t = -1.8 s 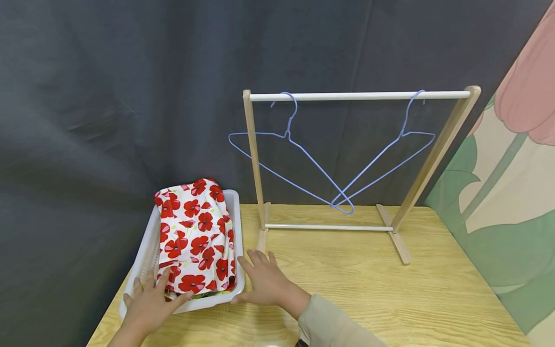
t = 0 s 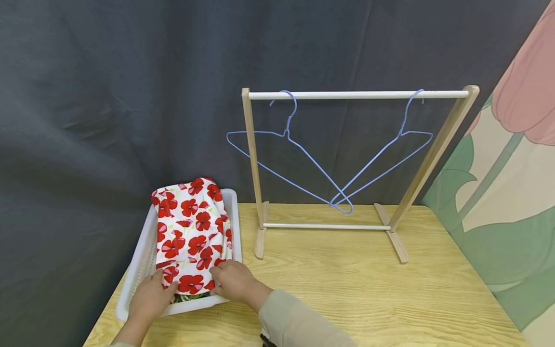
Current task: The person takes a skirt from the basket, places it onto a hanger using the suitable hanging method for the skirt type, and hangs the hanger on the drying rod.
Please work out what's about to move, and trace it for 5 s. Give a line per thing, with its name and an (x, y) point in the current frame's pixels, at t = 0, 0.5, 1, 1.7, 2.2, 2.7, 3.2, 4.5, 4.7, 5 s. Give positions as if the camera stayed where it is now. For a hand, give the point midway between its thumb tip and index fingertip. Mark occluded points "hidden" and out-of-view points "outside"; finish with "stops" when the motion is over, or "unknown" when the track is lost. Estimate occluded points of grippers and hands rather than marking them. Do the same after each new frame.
left hand: (173, 279) (171, 274) (169, 272) (172, 272) (169, 272) (169, 270) (169, 266) (179, 261) (182, 261) (185, 262)
right hand: (220, 288) (217, 289) (221, 282) (223, 282) (225, 280) (227, 264) (238, 253) (249, 240) (251, 237) (253, 234)

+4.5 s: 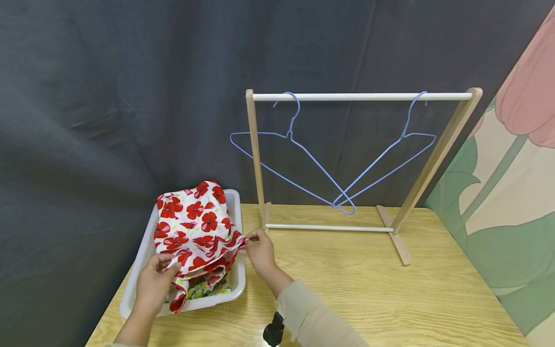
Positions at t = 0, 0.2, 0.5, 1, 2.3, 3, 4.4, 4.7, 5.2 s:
white skirt with red flowers: (196, 235) (197, 236) (198, 237) (201, 238) (215, 244) (227, 244) (239, 252) (238, 253) (235, 254)
left hand: (183, 260) (185, 260) (189, 261) (196, 260) (214, 257) (228, 258) (244, 265) (248, 269) (251, 274)
right hand: (252, 240) (254, 237) (256, 234) (260, 230) (277, 221) (289, 220) (308, 238) (309, 250) (305, 261)

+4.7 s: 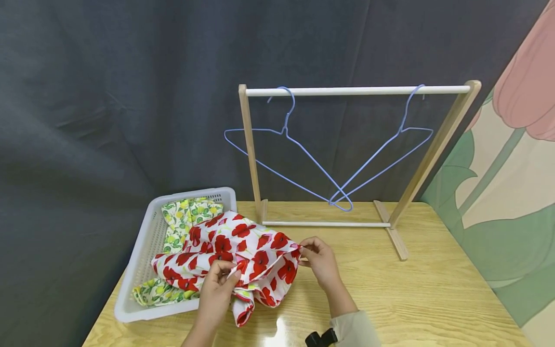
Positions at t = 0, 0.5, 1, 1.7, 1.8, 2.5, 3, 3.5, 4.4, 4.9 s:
left hand: (245, 269) (248, 273) (252, 275) (256, 273) (256, 272) (241, 272) (226, 282) (227, 291) (235, 294) (236, 279)
right hand: (306, 248) (303, 259) (301, 264) (290, 271) (287, 272) (285, 278) (280, 290) (277, 290) (272, 288) (282, 273)

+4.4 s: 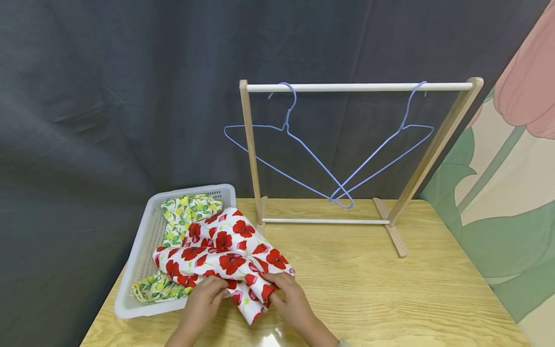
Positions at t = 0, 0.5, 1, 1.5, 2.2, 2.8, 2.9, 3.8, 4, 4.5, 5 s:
white skirt with red flowers: (228, 255) (227, 250) (231, 249) (240, 249) (247, 254) (247, 261) (248, 262) (249, 264) (250, 264) (256, 261) (269, 256)
left hand: (235, 290) (236, 275) (243, 270) (256, 270) (280, 280) (280, 297) (279, 298) (254, 303) (237, 294) (212, 276) (226, 258)
right hand: (272, 284) (283, 269) (295, 255) (311, 246) (329, 255) (324, 290) (320, 289) (319, 288) (324, 285) (330, 277) (352, 264)

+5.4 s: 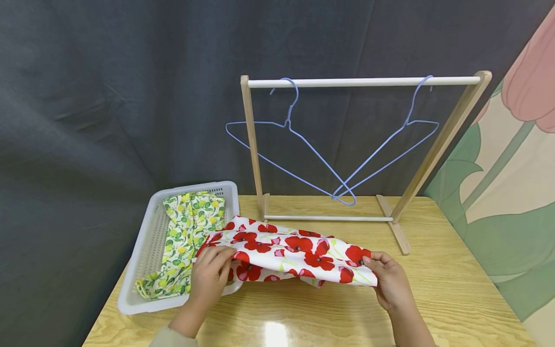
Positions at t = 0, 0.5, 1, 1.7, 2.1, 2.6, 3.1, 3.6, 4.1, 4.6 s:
white skirt with red flowers: (284, 254) (299, 256) (305, 270) (309, 285) stops
left hand: (241, 252) (262, 257) (278, 280) (282, 308) (278, 316) (290, 291) (279, 237) (270, 240) (272, 247) (273, 241)
right hand: (369, 257) (390, 258) (389, 281) (384, 312) (377, 295) (361, 261) (349, 248) (350, 241) (338, 252) (347, 239)

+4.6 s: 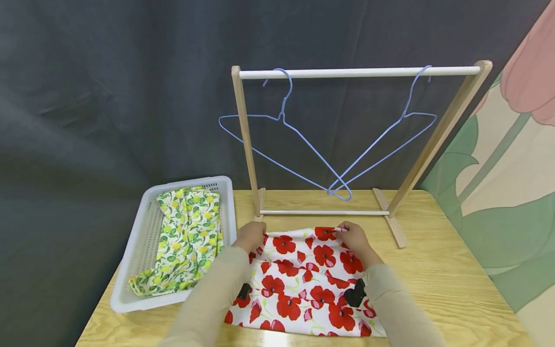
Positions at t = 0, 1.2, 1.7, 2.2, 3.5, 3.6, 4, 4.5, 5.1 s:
white skirt with red flowers: (302, 281) (301, 266) (305, 270) (307, 270) (305, 248) (306, 248) (304, 249) (304, 252) (306, 255)
left hand: (268, 236) (268, 234) (263, 245) (267, 239) (282, 230) (282, 238) (264, 261) (266, 268) (265, 262)
right hand: (343, 233) (343, 240) (349, 237) (348, 234) (363, 226) unknown

